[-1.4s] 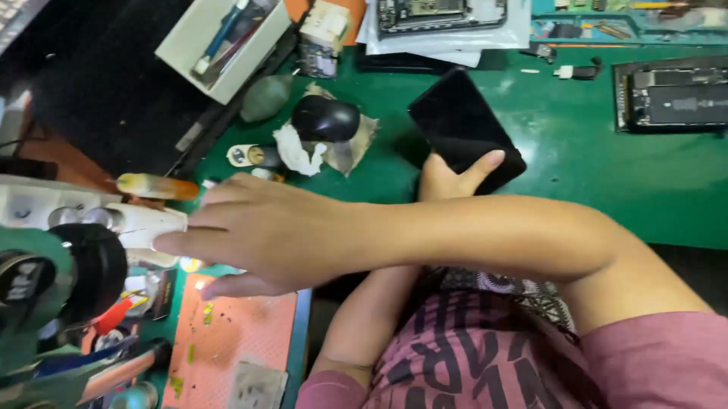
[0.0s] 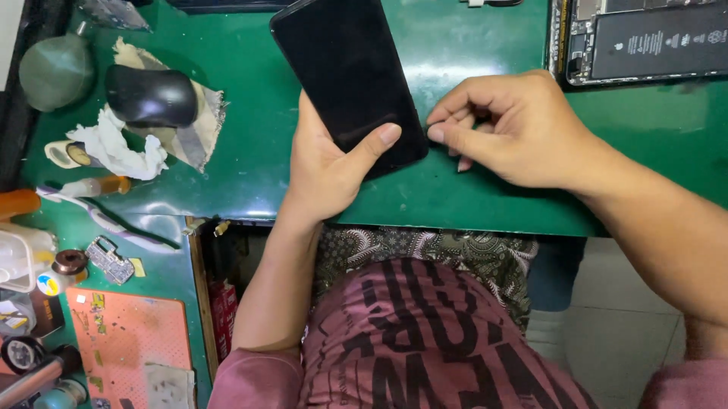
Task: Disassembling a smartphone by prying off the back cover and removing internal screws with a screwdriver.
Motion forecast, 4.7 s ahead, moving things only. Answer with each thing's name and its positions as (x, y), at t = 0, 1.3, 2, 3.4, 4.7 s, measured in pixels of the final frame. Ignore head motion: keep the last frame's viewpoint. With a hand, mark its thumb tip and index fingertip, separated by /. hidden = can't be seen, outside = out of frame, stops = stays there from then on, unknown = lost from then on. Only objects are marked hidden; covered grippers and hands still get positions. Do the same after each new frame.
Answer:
black smartphone: (348, 82) (365, 89) (366, 81) (417, 109) (437, 160)
left hand: (392, 127)/(341, 70) (402, 111)/(301, 40) (405, 112)/(301, 39) (453, 158)/(349, 57) (424, 191)/(423, 106)
right hand: (432, 135)/(431, 127) (430, 177)/(414, 138) (435, 171)/(417, 135) (470, 112)/(462, 81) (502, 162)/(471, 124)

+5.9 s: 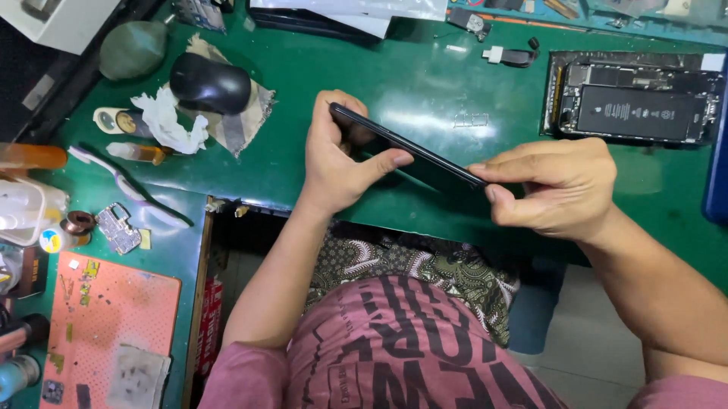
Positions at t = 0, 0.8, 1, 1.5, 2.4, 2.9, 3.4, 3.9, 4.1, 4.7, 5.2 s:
black smartphone: (407, 147) (461, 152) (483, 153) (428, 148) (413, 132) (474, 113) (469, 127) (401, 138) (406, 144) (426, 151) (476, 151)
black phone back cover: hidden hidden hidden hidden hidden hidden (490, 142) (459, 153) (466, 158) (495, 163) (525, 161)
small yellow tape square: hidden hidden hidden hidden hidden hidden hidden (429, 103) (434, 108) (455, 120) hidden
left hand: (407, 153)/(358, 117) (477, 184)/(466, 107) (491, 187)/(502, 105) (441, 170)/(417, 78) (447, 175)/(371, 61) (471, 187)/(478, 50) (455, 160)/(492, 68) (385, 152)/(411, 104) (388, 159)/(414, 109) (405, 171)/(433, 119) (462, 175)/(498, 117)
right hand: (480, 184)/(478, 169) (487, 156)/(486, 141) (508, 132)/(511, 123) (465, 213)/(450, 150) (467, 205)/(445, 155) (524, 149)/(531, 88) (541, 102)/(536, 64) (514, 105)/(501, 75) (507, 122)/(501, 75) (534, 127)/(540, 67) (485, 142)/(495, 130)

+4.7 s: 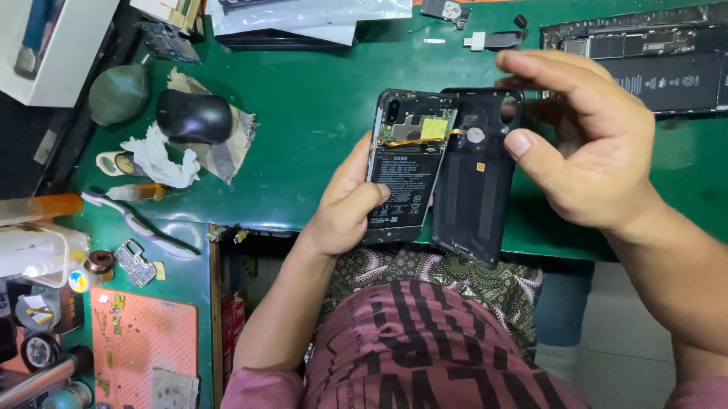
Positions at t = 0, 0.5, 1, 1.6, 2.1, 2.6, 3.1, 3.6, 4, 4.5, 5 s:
black smartphone: (407, 166) (456, 165) (464, 155) (463, 153) (424, 168) (338, 198) (287, 207) (276, 192) (322, 121) outside outside
black phone back cover: (478, 176) (509, 172) (509, 172) (509, 172) (509, 172) (410, 163) (394, 160) (390, 161) (437, 146) (467, 129) (467, 129)
small yellow tape square: (433, 130) hidden hidden hidden (445, 127) (351, 157) (292, 164) (277, 146) (338, 53) outside outside
left hand: (388, 190)/(410, 131) (442, 193)/(476, 125) (457, 192)/(486, 113) (459, 193)/(486, 115) (407, 182)/(436, 130) (326, 222)/(332, 153) (274, 224)/(282, 165) (266, 207)/(260, 145) (294, 150)/(317, 48) outside outside
right hand: (513, 136)/(513, 67) (462, 156)/(471, 142) (472, 147)/(482, 132) (470, 146)/(481, 138) (480, 151)/(522, 111) (442, 176)/(454, 167) (441, 121)/(439, 97) (423, 156)/(425, 149) (435, 180)/(418, 109) (554, 53)/outside (449, 114)/(477, 45)

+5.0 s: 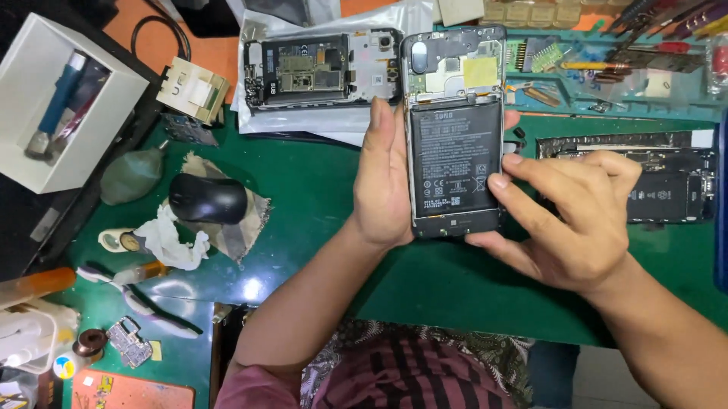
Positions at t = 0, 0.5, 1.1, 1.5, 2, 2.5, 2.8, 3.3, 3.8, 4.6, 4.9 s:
black smartphone: (455, 134) (453, 140) (448, 142) (462, 140) (466, 146) (468, 148) (469, 149) stops
small yellow tape square: (480, 73) (478, 76) (467, 76) (498, 85) (502, 93) (500, 94) (501, 98) (499, 98) (503, 83) (513, 103) (513, 103)
left hand: (380, 104)/(490, 103) (369, 107)/(484, 98) (378, 114)/(480, 114) (373, 125)/(498, 99) (455, 159)/(492, 106) (455, 156)/(490, 111) (435, 128)/(500, 118) (433, 125)/(500, 119) (413, 124)/(512, 125) (405, 142)/(511, 118) (403, 142)/(510, 119)
right hand: (471, 239)/(496, 184) (473, 247)/(499, 186) (471, 238)/(493, 182) (466, 239)/(505, 198) (469, 238)/(507, 206) (472, 239)/(505, 204) (473, 238)/(506, 205) (475, 239)/(509, 206) (477, 256)/(508, 198) (470, 240)/(507, 212) (471, 241)/(507, 210)

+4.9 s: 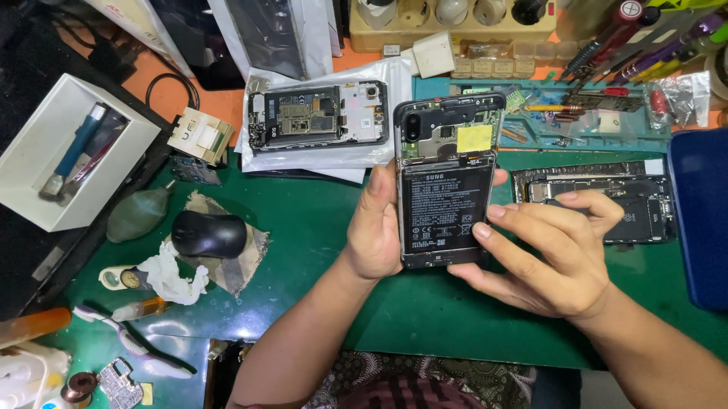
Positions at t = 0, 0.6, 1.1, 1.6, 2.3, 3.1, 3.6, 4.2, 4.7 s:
black smartphone: (445, 181) (446, 183) (445, 181) (446, 175) (445, 177) (488, 200) (520, 207) (489, 235) (494, 233)
small yellow tape square: (474, 139) (474, 138) (473, 136) (468, 122) (471, 130) (524, 173) (548, 187) (544, 209) (536, 214)
left hand: (385, 173)/(475, 152) (382, 170)/(476, 153) (388, 158)/(471, 146) (402, 156)/(477, 134) (394, 152)/(494, 143) (456, 193)/(504, 172) (498, 216)/(518, 170) (445, 197)/(493, 197) (455, 194)/(523, 210)
right hand: (451, 261)/(479, 231) (454, 262)/(481, 232) (452, 262)/(480, 229) (444, 277)/(468, 217) (442, 267)/(461, 226) (556, 208)/(622, 170) (554, 193)/(624, 142) (566, 219)/(594, 241) (563, 223)/(582, 247)

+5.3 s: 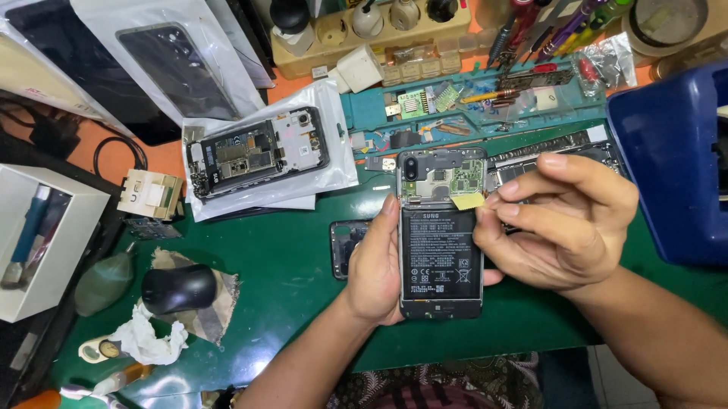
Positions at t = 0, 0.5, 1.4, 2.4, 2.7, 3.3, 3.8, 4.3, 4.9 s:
small yellow tape square: (468, 200) (468, 201) (474, 205) (472, 207) (475, 204) (463, 192) (480, 206) (515, 234) (526, 225)
left hand: (397, 198)/(480, 196) (397, 197)/(480, 200) (399, 206)/(473, 203) (399, 201)/(477, 208) (398, 208)/(464, 207) (394, 202)/(463, 194) (394, 196)/(472, 195) (394, 200)/(473, 205) (398, 203)/(480, 216)
right hand: (486, 206)/(512, 211) (485, 208)/(512, 213) (490, 216)/(516, 220) (494, 215)/(518, 224) (489, 213)/(509, 216) (472, 203)/(482, 184) (495, 214)/(501, 202) (538, 238)/(541, 225) (553, 226)/(550, 220)

